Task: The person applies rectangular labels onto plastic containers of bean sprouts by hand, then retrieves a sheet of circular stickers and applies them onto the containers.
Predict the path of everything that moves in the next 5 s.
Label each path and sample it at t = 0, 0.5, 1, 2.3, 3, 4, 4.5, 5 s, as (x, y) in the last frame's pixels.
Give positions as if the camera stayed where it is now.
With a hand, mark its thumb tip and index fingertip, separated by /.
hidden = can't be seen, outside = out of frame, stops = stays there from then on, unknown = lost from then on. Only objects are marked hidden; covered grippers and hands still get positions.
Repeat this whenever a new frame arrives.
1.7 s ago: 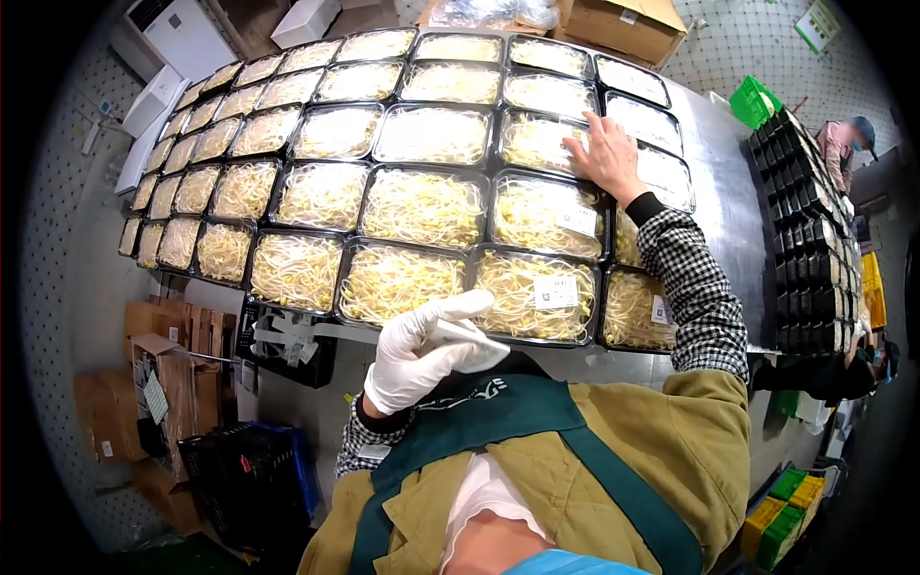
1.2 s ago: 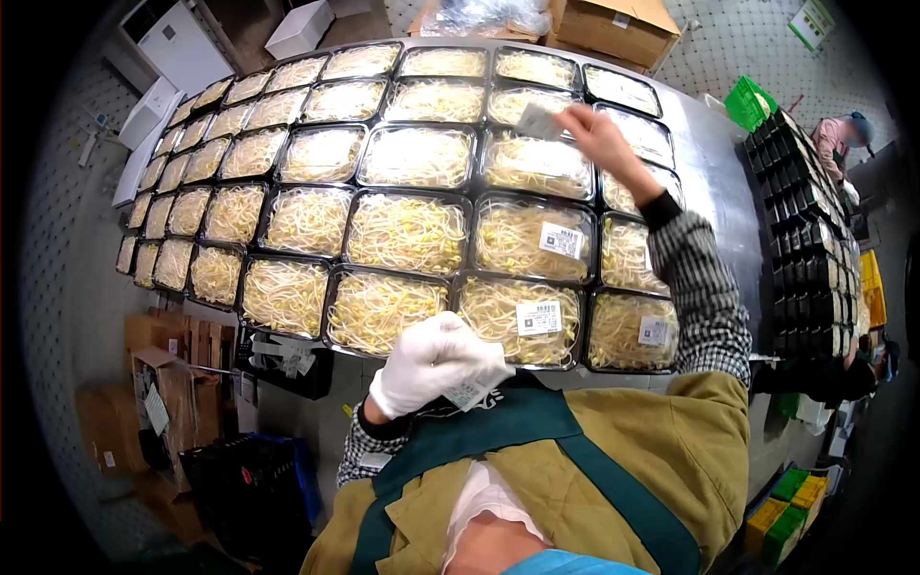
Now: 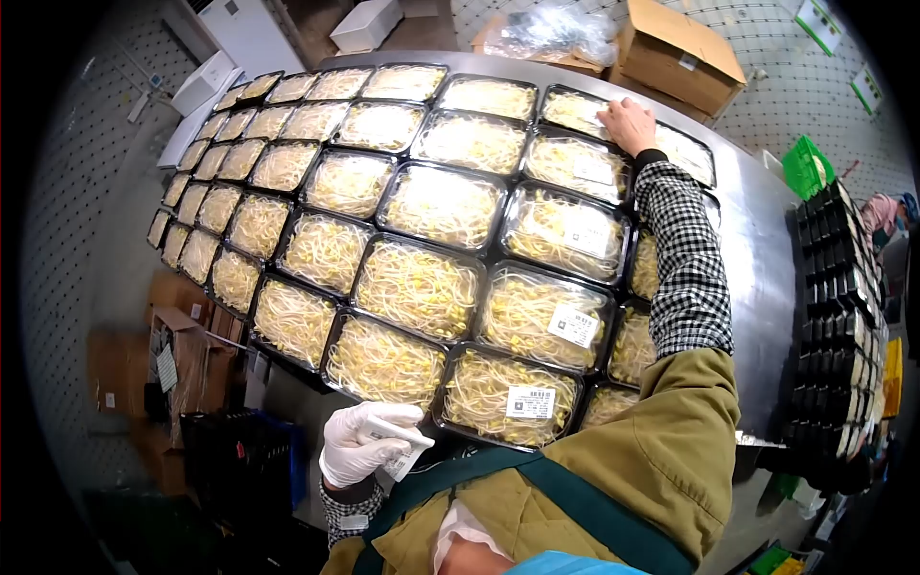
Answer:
strip of white rectangular labels: (401, 446) (369, 449) (327, 475) (329, 449) (298, 430) (299, 403) (306, 410) (300, 376)
white rectangular label: hidden hidden hidden hidden hidden hidden (456, 157) (482, 141)
left hand: (408, 447)/(408, 410) (365, 462)/(360, 451) (320, 463)/(326, 457) (328, 431)/(326, 428) (304, 424)/(311, 409) (301, 391)/(304, 375) (319, 396)/(323, 388) (299, 359)/(298, 354)
right hand: (600, 115)/(612, 111) (586, 269)/(589, 264) (598, 319)/(609, 308) (340, 436)/(345, 430) (419, 294)/(432, 286) (454, 203)/(473, 190) (458, 158)/(472, 160) (483, 137)/(495, 131)

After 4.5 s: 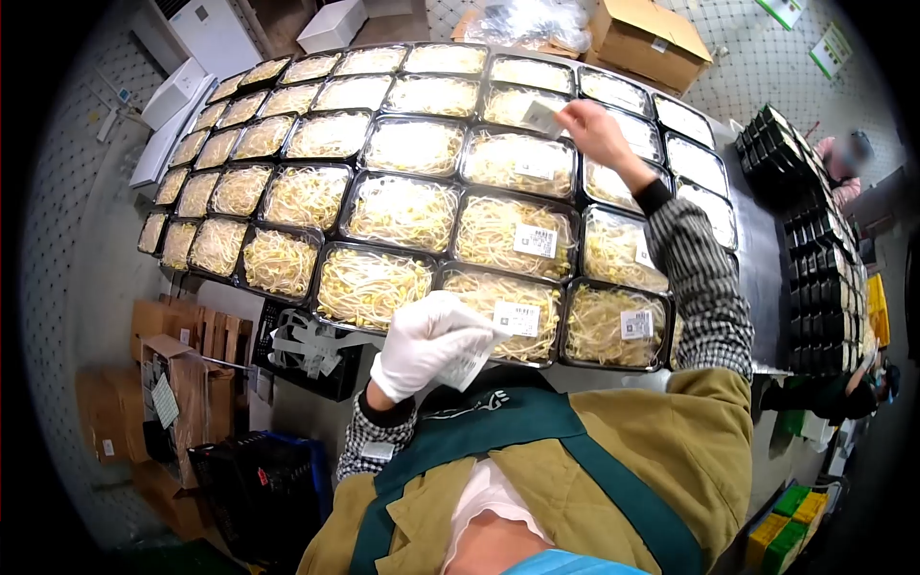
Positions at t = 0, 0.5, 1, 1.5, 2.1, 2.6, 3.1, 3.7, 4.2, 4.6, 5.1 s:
strip of white rectangular labels: (466, 361) (466, 317) (477, 312) (471, 313) (438, 328) (365, 354) (336, 341) (322, 340) (298, 319) (295, 337) (289, 282)
white rectangular label: hidden hidden hidden (507, 127) (548, 75) hidden hidden hidden hidden hidden hidden
white rectangular label: hidden hidden hidden hidden hidden hidden hidden (352, 278) (413, 213) stops
white rectangular label: hidden hidden hidden hidden hidden hidden hidden hidden hidden (391, 166) (415, 143)
left hand: (481, 339)/(487, 328) (462, 297)/(460, 292) (471, 293)/(471, 280) (479, 282)/(477, 277) (440, 318)/(422, 272) (366, 335)/(360, 333) (341, 357)/(343, 346) (323, 327)/(328, 309) (296, 310)/(301, 298) (299, 327)/(309, 319) (285, 266)/(287, 269)
right hand: (555, 116)/(561, 120) (557, 104)/(566, 99) (552, 103)/(570, 101) (532, 131)/(525, 139) (547, 72)/(566, 70) (382, 346)/(386, 337) (374, 289)/(383, 282) (352, 274)/(361, 270) (388, 214)/(402, 199) (401, 159)/(415, 159) (339, 207)/(344, 200)

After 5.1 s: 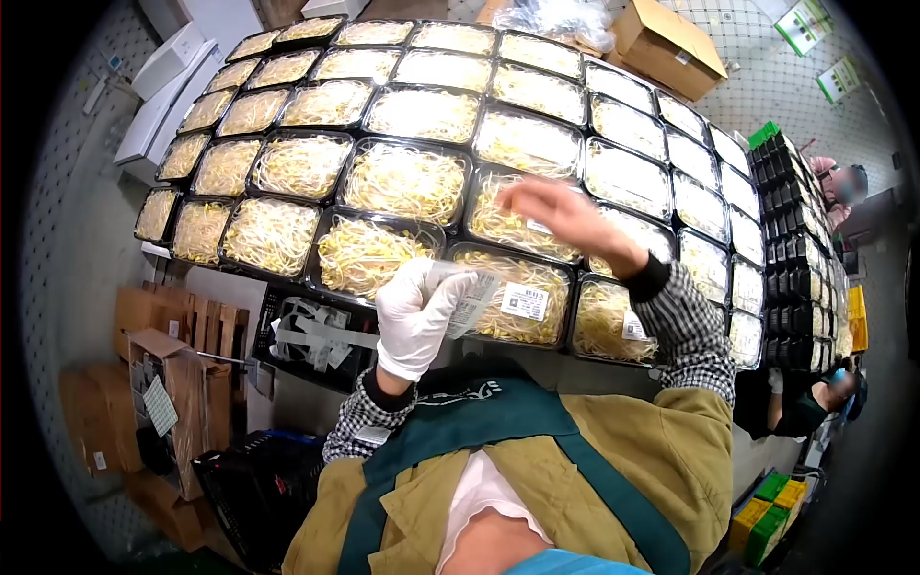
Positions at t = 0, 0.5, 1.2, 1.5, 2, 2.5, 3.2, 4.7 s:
strip of white rectangular labels: (467, 299) (471, 316) (483, 299) (458, 292) (398, 343) (284, 370) (281, 325) (309, 257)
white rectangular label: hidden hidden hidden hidden (441, 244) (379, 262) stops
left hand: (461, 279)/(460, 282) (474, 307)/(476, 254) (490, 282)/(491, 270) (462, 282)/(463, 250) (415, 344)/(411, 334) (283, 363)/(292, 342) (291, 317)/(299, 301) (314, 254)/(329, 234)
right hand: (512, 211)/(504, 201) (555, 87)/(567, 88) (568, 44)/(573, 46) (557, 53)/(571, 49) (453, 246)/(454, 246) (380, 251)/(389, 236) (412, 179)/(431, 176) (462, 52)/(473, 55)

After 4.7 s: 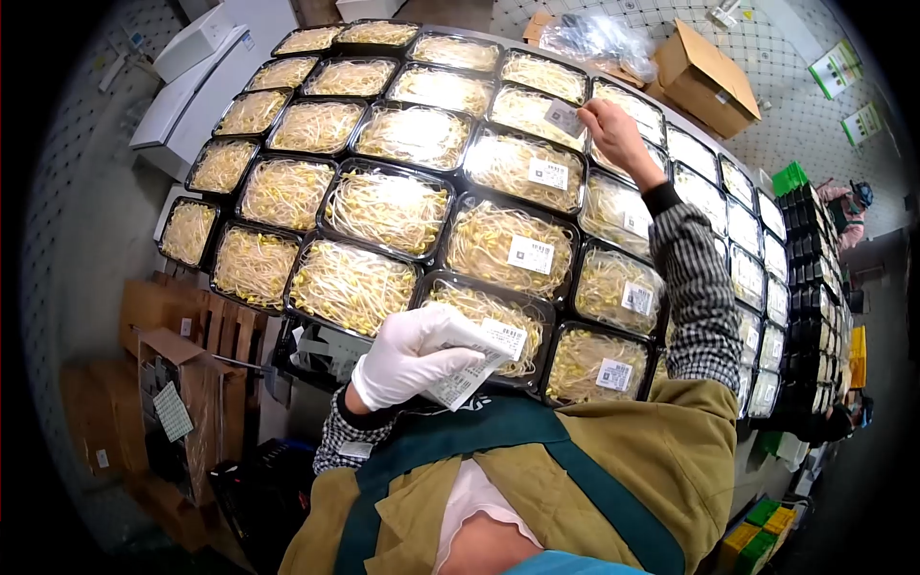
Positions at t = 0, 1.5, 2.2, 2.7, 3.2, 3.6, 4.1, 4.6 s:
strip of white rectangular labels: (466, 365) (424, 344) (269, 457) (304, 487) (298, 386) (221, 361) (248, 334) (255, 276)
white rectangular label: hidden hidden hidden hidden (317, 325) (388, 208) stops
left hand: (474, 363)/(488, 340) (426, 330)/(418, 328) (274, 460)/(282, 452) (305, 489)/(305, 480) (304, 378)/(303, 369) (228, 350)/(229, 334) (254, 320)/(263, 312) (253, 271)/(257, 269)
right hand: (580, 112)/(585, 115) (460, 242)/(444, 235) (357, 286)/(367, 277) (317, 325)/(306, 325) (330, 322)/(337, 315) (391, 206)/(408, 194) (363, 175)/(375, 179) (405, 137)/(424, 129)

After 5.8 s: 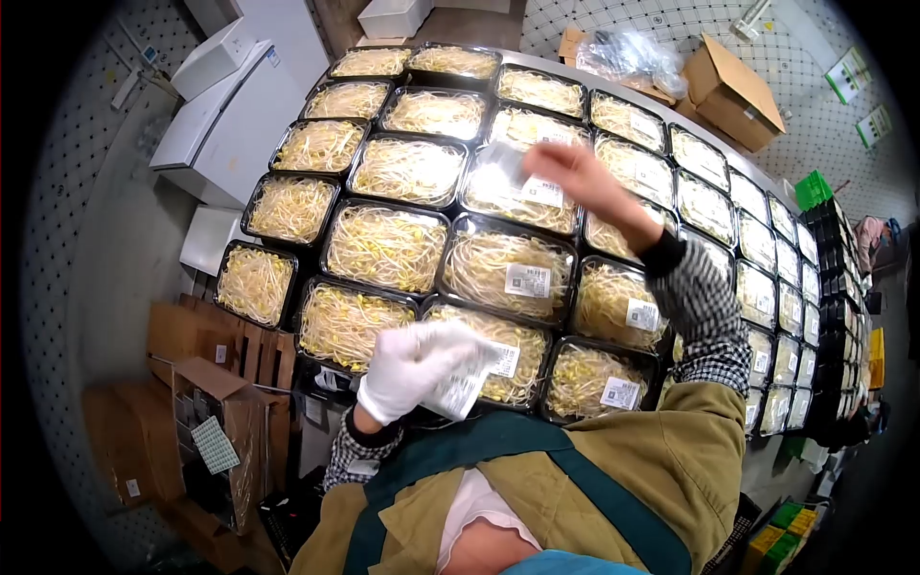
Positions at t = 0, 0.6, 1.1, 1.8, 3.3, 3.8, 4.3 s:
strip of white rectangular labels: (459, 378) (426, 405) (377, 417) (311, 424) (293, 380) (338, 351) (312, 340)
white rectangular label: (502, 162) (558, 93) hidden hidden hidden hidden hidden
white rectangular label: hidden hidden (402, 350) (378, 337) stops
white rectangular label: hidden hidden hidden hidden hidden (375, 188) (448, 109)
left hand: (469, 354)/(477, 341) (421, 408)/(422, 376) (384, 406)/(381, 392) (306, 416)/(309, 409) (295, 370)/(291, 345) (338, 338)/(347, 327) (311, 330)/(304, 320)
right hand: (528, 165)/(518, 176) (561, 91)/(578, 85) (401, 353)/(407, 351) (379, 315)/(396, 318) (412, 167)/(432, 154) (390, 183)/(395, 191) (449, 101)/(461, 94)

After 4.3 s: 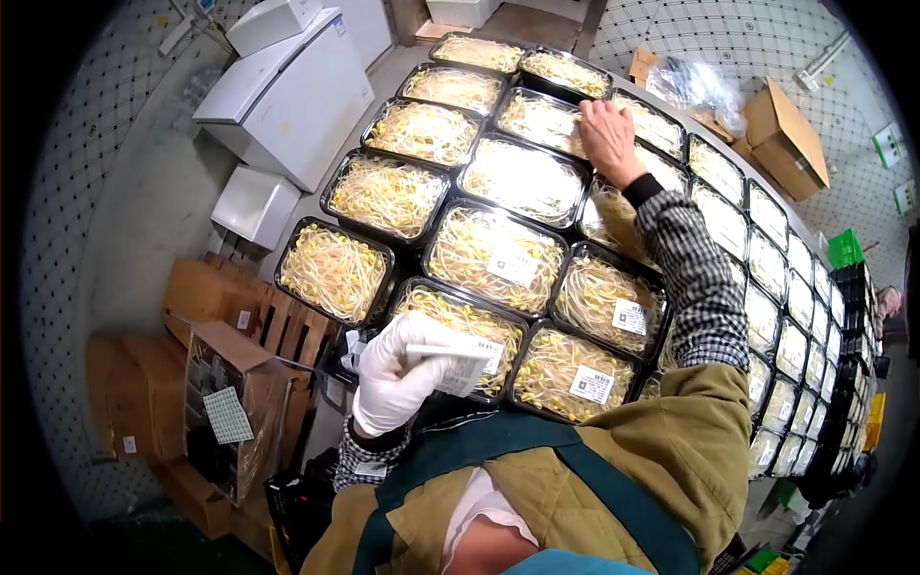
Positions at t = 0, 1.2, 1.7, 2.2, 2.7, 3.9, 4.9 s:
strip of white rectangular labels: (456, 367) (442, 377) (349, 429) (339, 345) (334, 372) (352, 405) (342, 323)
white rectangular label: hidden hidden (357, 300) (341, 273) stops
white rectangular label: hidden hidden hidden hidden hidden (416, 141) (390, 138)
left hand: (454, 355)/(448, 344) (436, 373)/(433, 366) (347, 416)/(354, 408) (343, 332)/(344, 317) (320, 350)/(324, 342) (354, 394)/(357, 380) (334, 313)/(332, 298)
right hand: (575, 119)/(588, 114) (533, 92)/(531, 89) (349, 295)/(370, 307) (336, 281)/(357, 275) (329, 361)/(331, 351) (437, 130)/(453, 133) (356, 245)/(359, 242)

